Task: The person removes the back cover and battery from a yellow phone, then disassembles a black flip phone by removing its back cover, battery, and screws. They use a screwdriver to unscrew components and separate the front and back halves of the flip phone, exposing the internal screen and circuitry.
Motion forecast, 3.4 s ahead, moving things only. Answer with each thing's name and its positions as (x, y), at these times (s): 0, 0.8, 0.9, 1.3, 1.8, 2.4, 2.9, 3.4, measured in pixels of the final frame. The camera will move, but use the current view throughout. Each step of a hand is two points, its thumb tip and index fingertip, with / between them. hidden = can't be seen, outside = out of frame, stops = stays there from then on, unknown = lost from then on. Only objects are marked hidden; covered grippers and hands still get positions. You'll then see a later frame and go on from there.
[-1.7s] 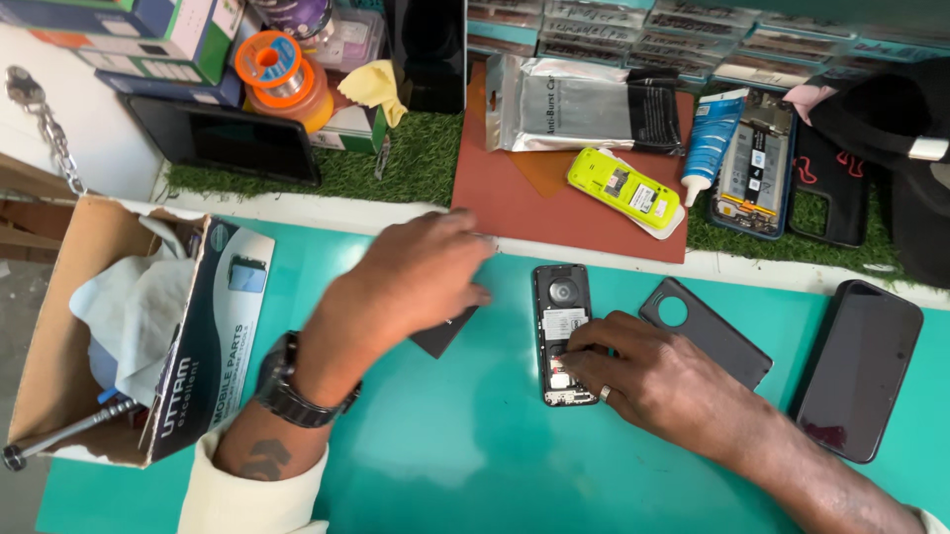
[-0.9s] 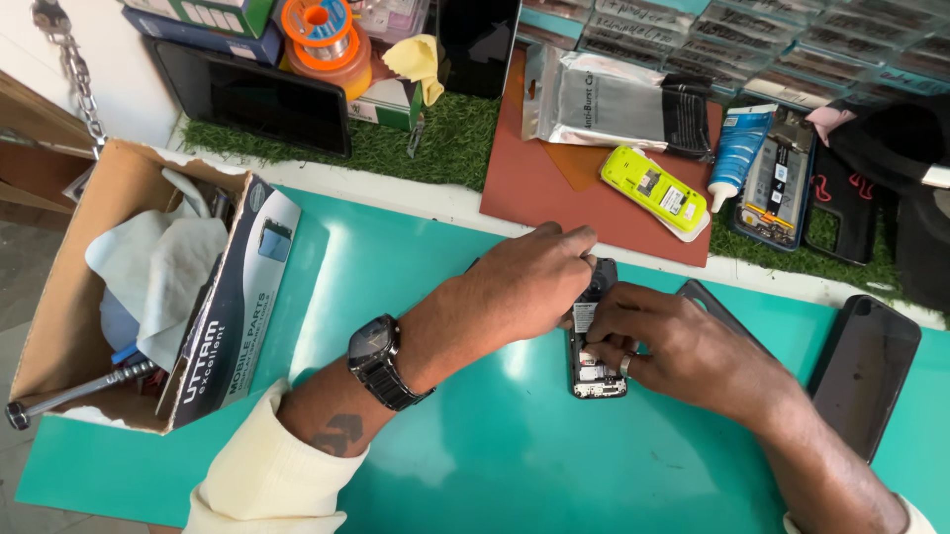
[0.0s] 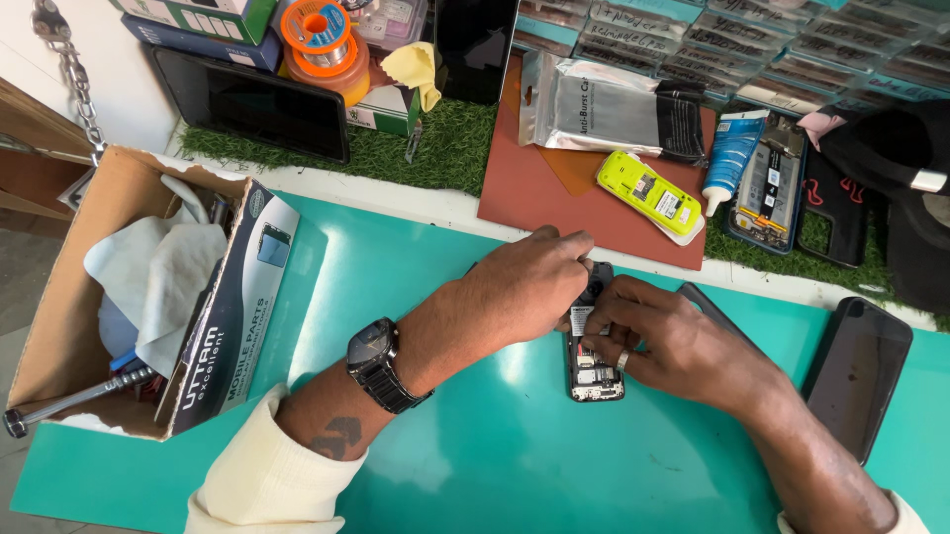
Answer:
black keypad phone body: (594, 332) (595, 332) (596, 332) (595, 332) (587, 334) (602, 360) stops
slim silver screwdriver: (80, 396) (80, 396) (80, 396) (80, 396) (80, 396) (80, 396) (93, 389) (106, 383)
small red SIM card: hidden hidden (577, 321) (585, 344) (576, 321) (496, 316) (420, 311) (420, 311)
left hand: (556, 315)/(566, 283) (558, 304)/(569, 280) (561, 301)/(566, 282) (559, 298)/(568, 281) (563, 326)/(580, 290) (428, 319)/(412, 301) (331, 270)/(350, 246) (84, 403)/(58, 375)
right hand: (597, 349)/(595, 332) (593, 356)/(595, 335) (593, 353)/(598, 332) (594, 357)/(591, 334) (603, 338)/(604, 326) (626, 398)/(620, 348) (660, 350)/(656, 326) (647, 322)/(638, 286)

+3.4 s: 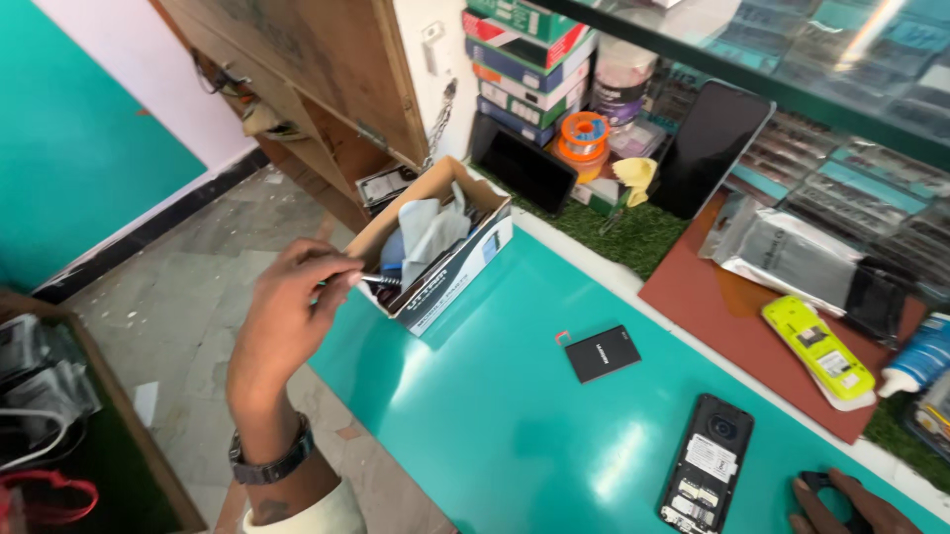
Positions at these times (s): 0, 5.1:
slim silver screwdriver: (368, 277) (656, 250)
left hand: (360, 279)/(358, 258) (612, 302)/(589, 282)

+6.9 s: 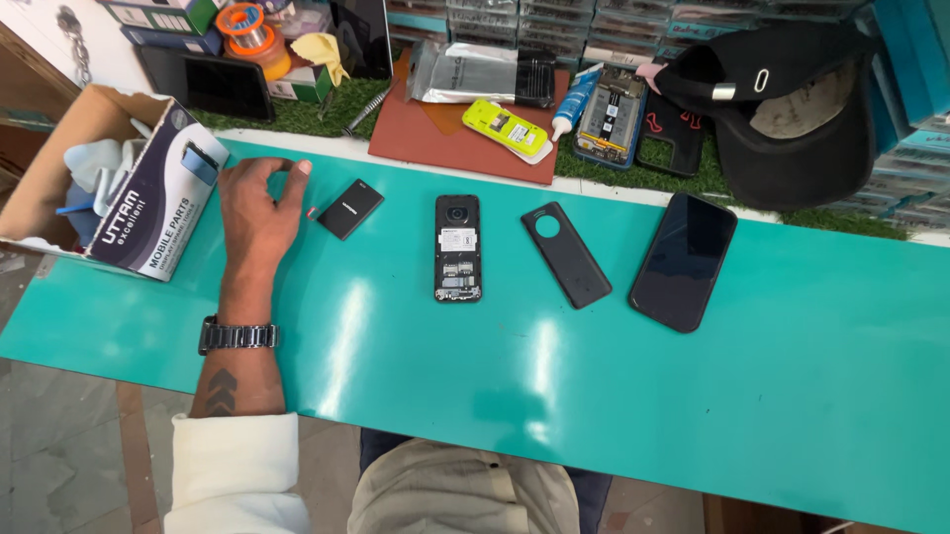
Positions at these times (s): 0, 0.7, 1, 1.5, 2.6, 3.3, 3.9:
dark grey electric screwdriver: hidden hidden (659, 242) (587, 128) (645, 54) (648, 52) (637, 45)
left hand: (314, 156)/(298, 160) (396, 181)/(386, 157) (473, 229)/(478, 195) (453, 163)/(471, 156) (423, 27)/(407, 21) (506, 118)/(524, 76) (503, 136)/(528, 40)

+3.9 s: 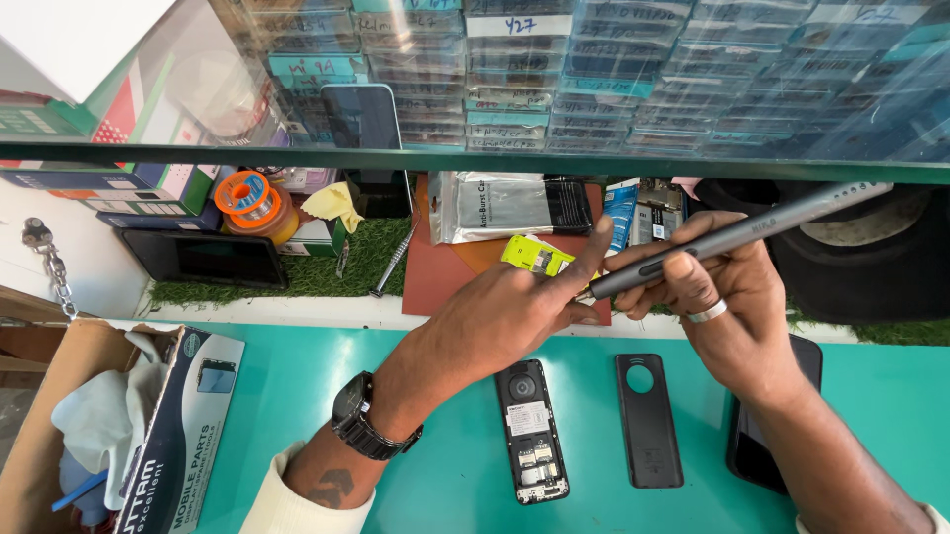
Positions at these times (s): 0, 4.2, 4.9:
dark grey electric screwdriver: (738, 234) (617, 321) (610, 326)
right hand: (681, 264)/(684, 239) (566, 348)/(572, 323) (574, 354)/(577, 326)

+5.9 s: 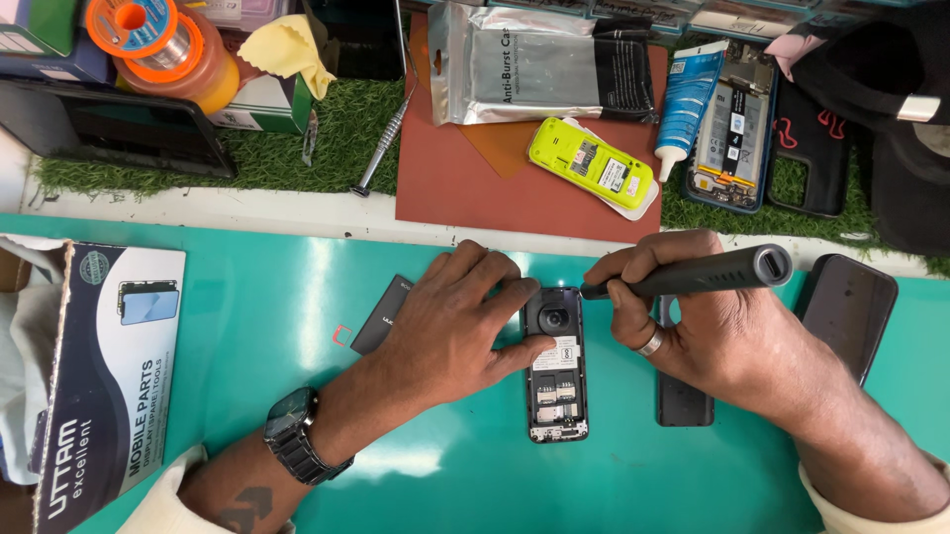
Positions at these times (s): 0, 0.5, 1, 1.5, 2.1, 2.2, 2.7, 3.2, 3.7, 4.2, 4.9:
black keypad phone body: (555, 363) (555, 363) (556, 364) (556, 363) (559, 361) (559, 362) (559, 360) (558, 361) (559, 361) (555, 357) (550, 339)
dark grey electric screwdriver: (686, 277) (688, 272) (688, 271) (693, 267) (637, 261) (635, 263) (629, 273) (631, 273) (632, 274) (716, 274) (708, 331)
left hand: (547, 351)/(529, 288) (547, 351)/(529, 289) (547, 350)/(529, 290) (547, 350)/(530, 293) (551, 353)/(528, 293) (551, 353)/(528, 294) (550, 351)/(523, 290) (550, 352)/(523, 288) (550, 352)/(522, 286) (543, 337)/(519, 285) (537, 324)/(507, 269)
right hand: (613, 294)/(643, 268) (617, 295)/(646, 263) (619, 296)/(646, 264) (625, 290)/(658, 262) (570, 286)/(605, 259) (567, 288)/(602, 259) (564, 294)/(595, 265) (566, 295)/(598, 266) (565, 296)/(597, 267) (626, 297)/(674, 260) (633, 348)/(674, 319)

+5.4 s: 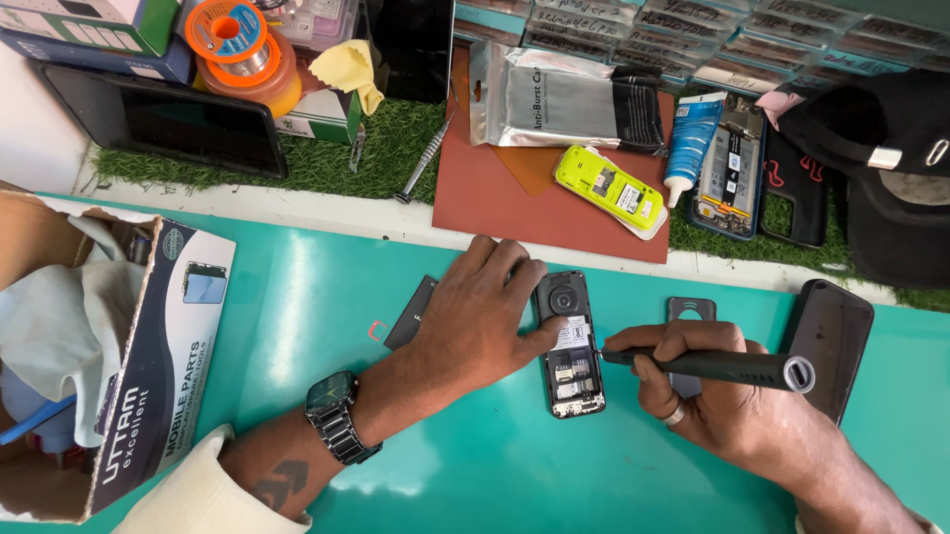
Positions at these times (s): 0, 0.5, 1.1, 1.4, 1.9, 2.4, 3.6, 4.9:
black keypad phone body: (570, 344) (569, 344) (570, 344) (570, 344) (569, 343) (569, 344) (558, 324) (560, 343)
dark grey electric screwdriver: (705, 365) (709, 357) (711, 353) (720, 364) (662, 362) (661, 362) (573, 380) (562, 333)
left hand: (557, 330)/(533, 275) (558, 331)/(532, 276) (557, 330)/(532, 275) (557, 331)/(531, 275) (558, 332)/(532, 277) (561, 334)/(532, 278) (540, 325)/(526, 273) (517, 319)/(534, 270)
right hand: (636, 372)/(673, 345) (639, 368)/(677, 342) (643, 368)/(678, 339) (637, 372)/(681, 341) (594, 373)/(625, 356) (593, 373)/(624, 350) (567, 397)/(570, 354) (562, 376)/(569, 343)

